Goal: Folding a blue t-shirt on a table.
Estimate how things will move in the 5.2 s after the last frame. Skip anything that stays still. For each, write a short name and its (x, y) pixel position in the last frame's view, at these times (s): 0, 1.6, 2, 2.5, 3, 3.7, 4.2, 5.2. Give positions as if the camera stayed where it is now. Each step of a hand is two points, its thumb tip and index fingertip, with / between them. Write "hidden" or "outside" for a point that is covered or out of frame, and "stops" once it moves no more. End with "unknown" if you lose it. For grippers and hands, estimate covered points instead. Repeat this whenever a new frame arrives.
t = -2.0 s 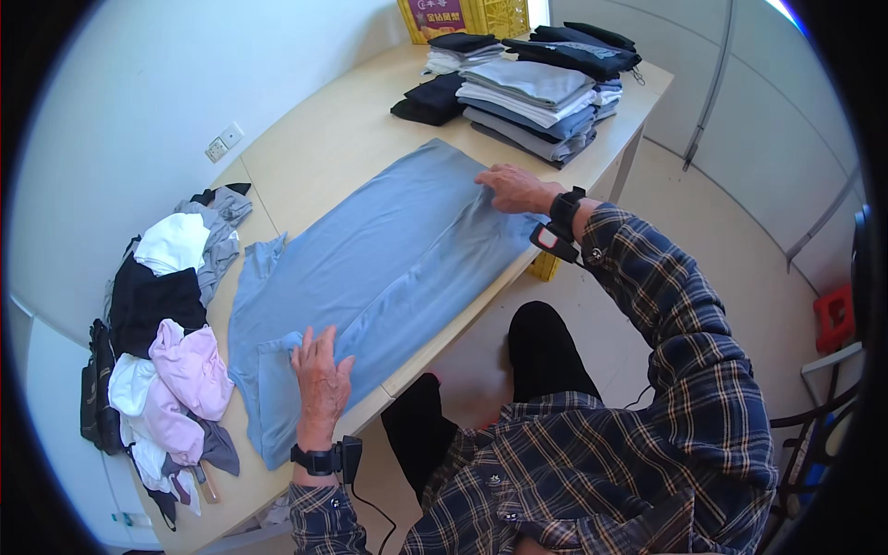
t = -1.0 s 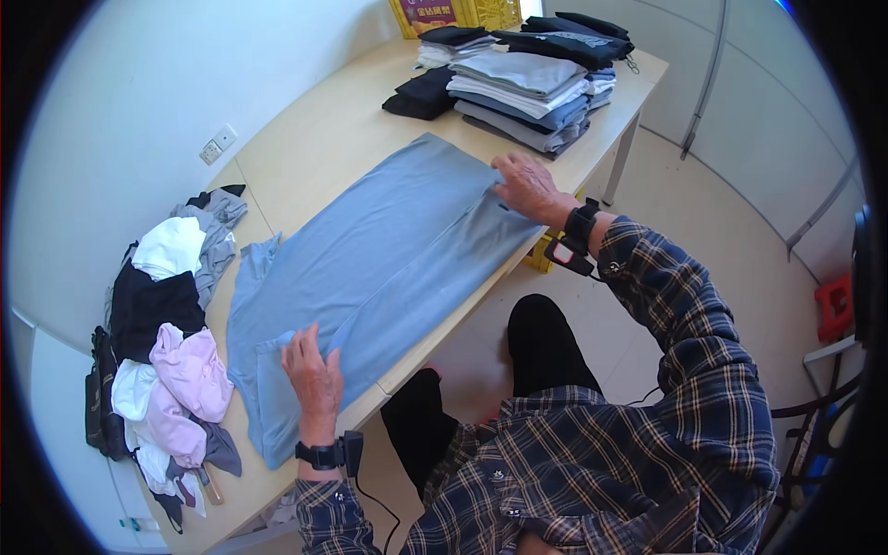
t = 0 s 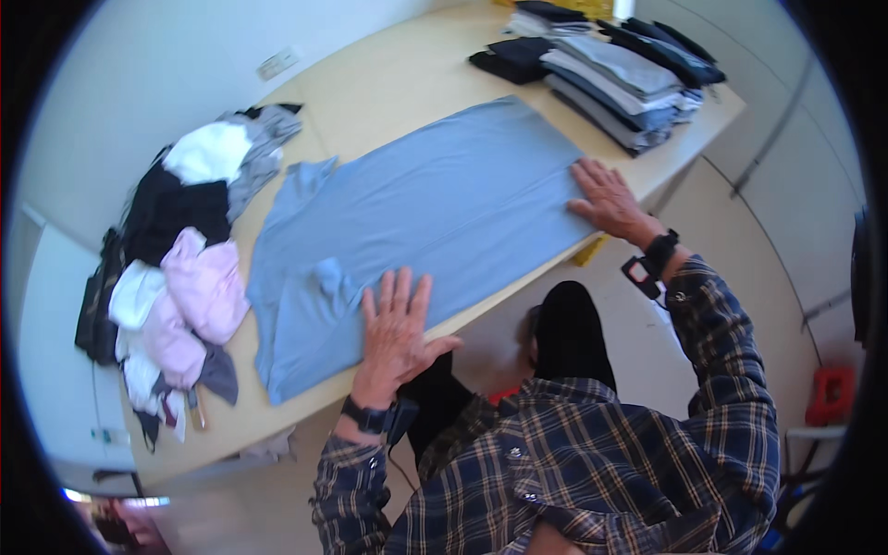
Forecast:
blue t-shirt: (413, 222) hidden (404, 232) (410, 238) (414, 236) (406, 241) (423, 238) (421, 238)

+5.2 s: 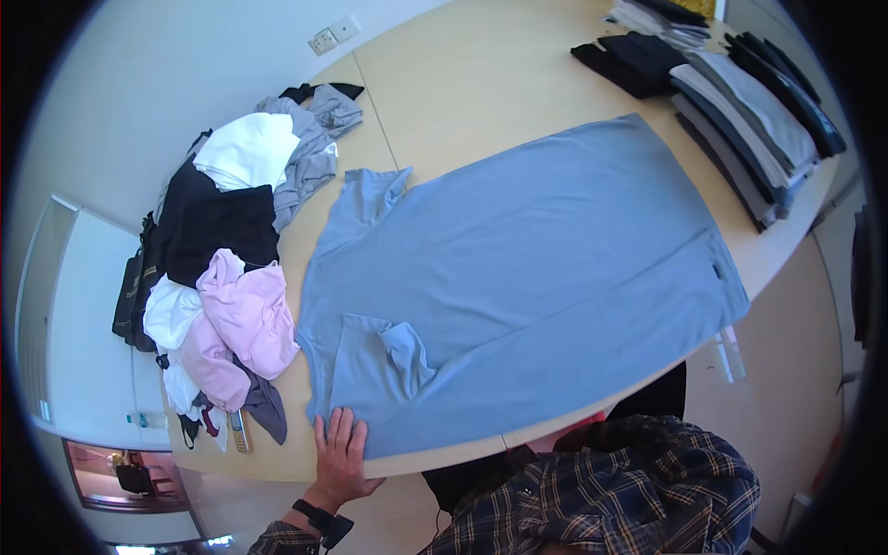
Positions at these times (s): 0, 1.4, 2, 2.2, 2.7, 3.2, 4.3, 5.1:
blue t-shirt: (516, 284) (514, 295) (513, 294) (513, 294) (514, 282) (521, 280) (514, 302) (508, 310)
left hand: (389, 472)/(361, 425) (381, 453)/(358, 407) (382, 449)/(341, 393) (351, 364)/(314, 316) (339, 234)/(322, 207) (360, 206)/(346, 179) (334, 258)/(320, 257) (357, 350)/(365, 340)
right hand: (530, 410)/(529, 402) (540, 434)/(542, 425) (592, 450)/(582, 431) (621, 410)/(613, 404) (627, 141)/(625, 137) (629, 129)/(614, 121) (673, 153)/(672, 151) (682, 192)/(674, 192)

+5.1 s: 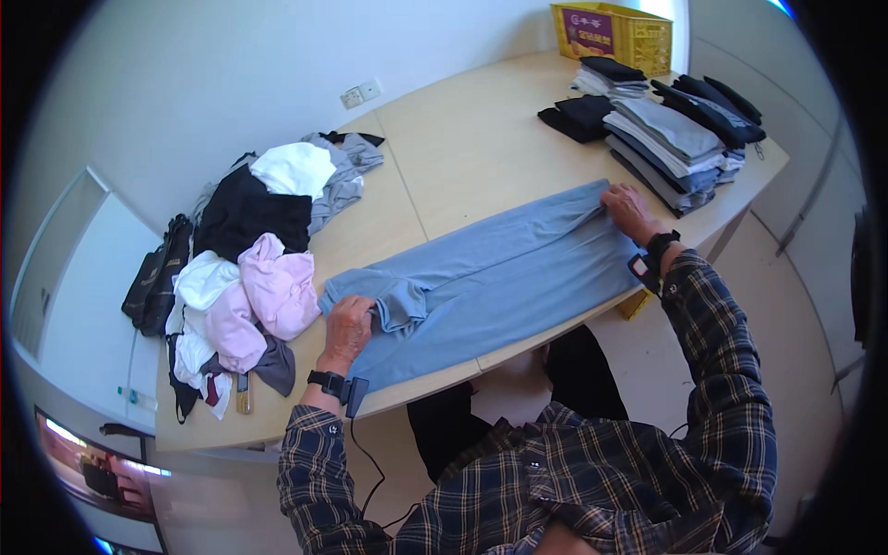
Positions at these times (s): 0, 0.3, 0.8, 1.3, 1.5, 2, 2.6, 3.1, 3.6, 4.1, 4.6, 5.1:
blue t-shirt: (486, 289) (485, 282) (486, 288) (479, 281) (478, 281) (480, 283) (482, 277) (482, 275) (483, 306) (482, 282) (499, 277) (493, 277)
left hand: (370, 311)/(377, 302) (367, 314)/(370, 306) (378, 332)/(375, 326) (379, 326)/(377, 321) (363, 327)/(362, 314) (348, 320)/(350, 314) (351, 333)/(361, 313) (378, 338)/(392, 316) (367, 324)/(367, 315) (378, 347)/(373, 335) (412, 306)/(393, 285) (441, 294)/(412, 258)
right hand: (615, 204)/(609, 205) (616, 208)/(609, 209) (578, 232)/(567, 222) (398, 328)/(385, 310) (396, 321)/(392, 312) (400, 342)/(383, 326) (387, 308)/(386, 304) (438, 309)/(429, 305) (444, 280)/(437, 276) (446, 302)/(436, 292) (456, 308)/(450, 288) (592, 221)/(582, 212)

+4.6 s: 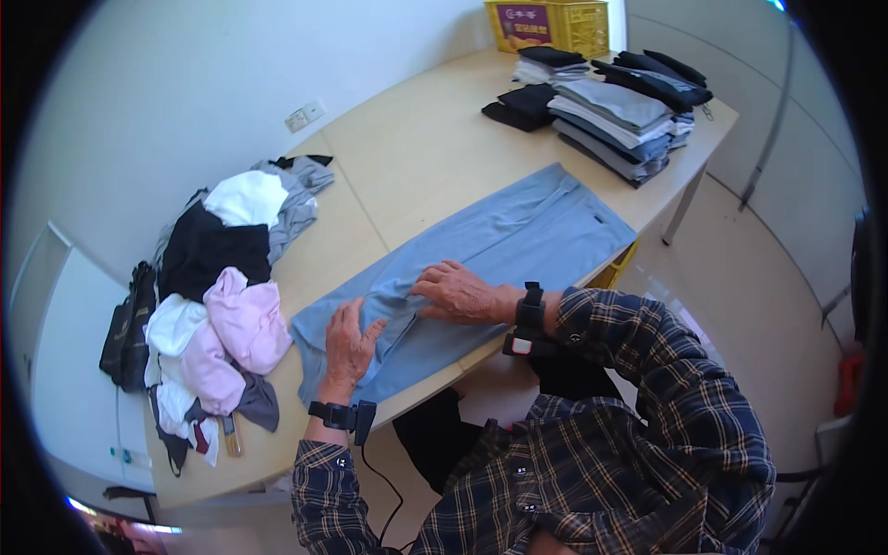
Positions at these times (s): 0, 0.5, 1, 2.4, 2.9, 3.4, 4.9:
left hand: (382, 321)/(360, 303) (410, 304)/(375, 274) (415, 312)/(381, 275) (431, 317)/(404, 273) (433, 328)/(402, 285) (429, 348)/(400, 308) unknown
right hand: (427, 315)/(417, 296) (549, 206)/(537, 200) (577, 196)/(569, 196) (536, 207)/(545, 177) (473, 304)/(469, 258) (553, 247)/(557, 210) (569, 224)/(576, 197)

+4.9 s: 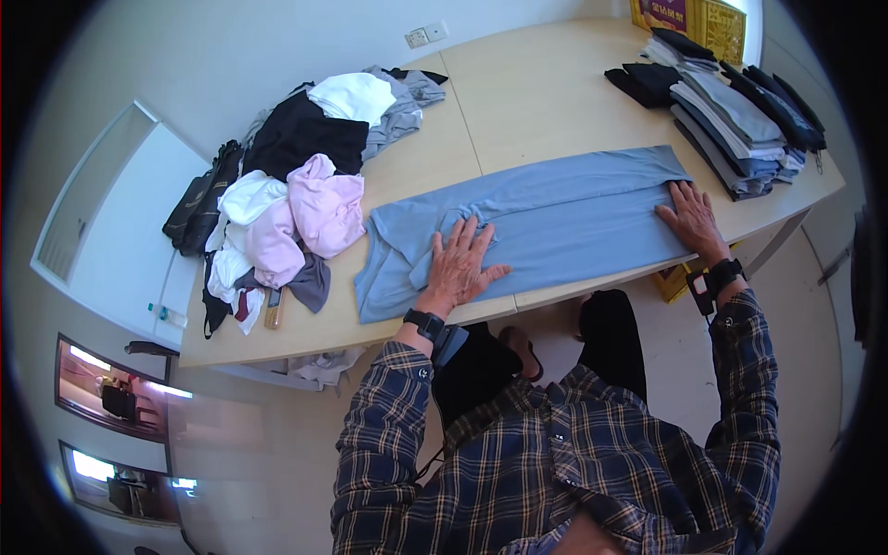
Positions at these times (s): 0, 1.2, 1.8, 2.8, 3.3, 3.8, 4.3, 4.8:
blue t-shirt: (530, 229) (543, 226) (533, 227) (535, 225) (579, 216) (589, 224) (595, 237) (594, 225)
right hand: (660, 208)/(674, 185) (656, 207)/(669, 184) (659, 207)/(672, 184) (662, 215)/(676, 188) (691, 211)/(700, 194) (693, 230)/(709, 223) (691, 232)/(704, 228) (687, 226)/(695, 225)

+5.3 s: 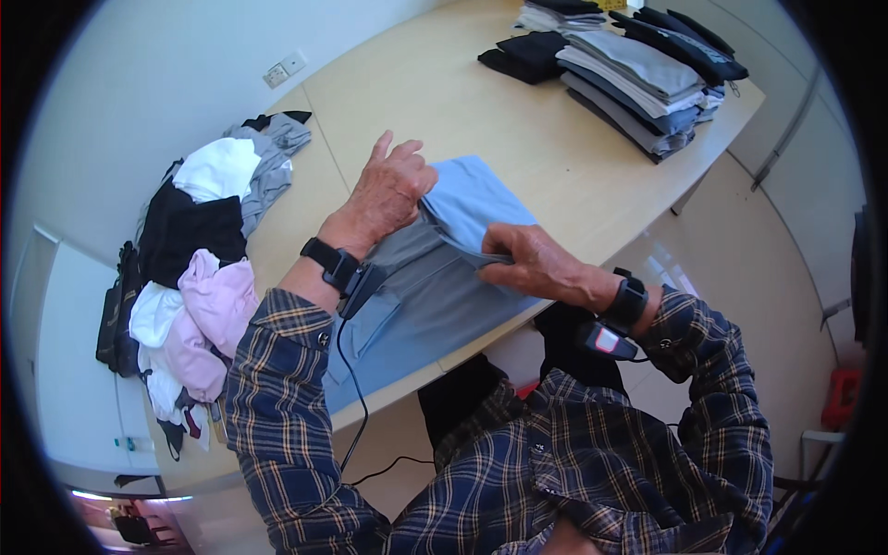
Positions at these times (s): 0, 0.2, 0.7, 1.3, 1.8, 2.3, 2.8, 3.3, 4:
blue t-shirt: (430, 291) (427, 293) (406, 279) (387, 282) (373, 291) (380, 288) (374, 262) (350, 272) (359, 269)
left hand: (411, 185)/(421, 185) (388, 207)/(399, 206) (365, 254)/(372, 244) (418, 341)/(410, 306) (351, 367)/(332, 340) (336, 349)/(327, 329) (317, 243)/(320, 226) (357, 342)/(328, 306) (376, 353)/(342, 307)
right hand: (488, 273)/(496, 259) (466, 292)/(470, 274) (470, 312)/(466, 298) (498, 275)/(480, 257) (451, 240)/(442, 220) (446, 236)/(455, 225) (435, 317)/(445, 299) (405, 310)/(396, 280) (413, 285)/(423, 228)

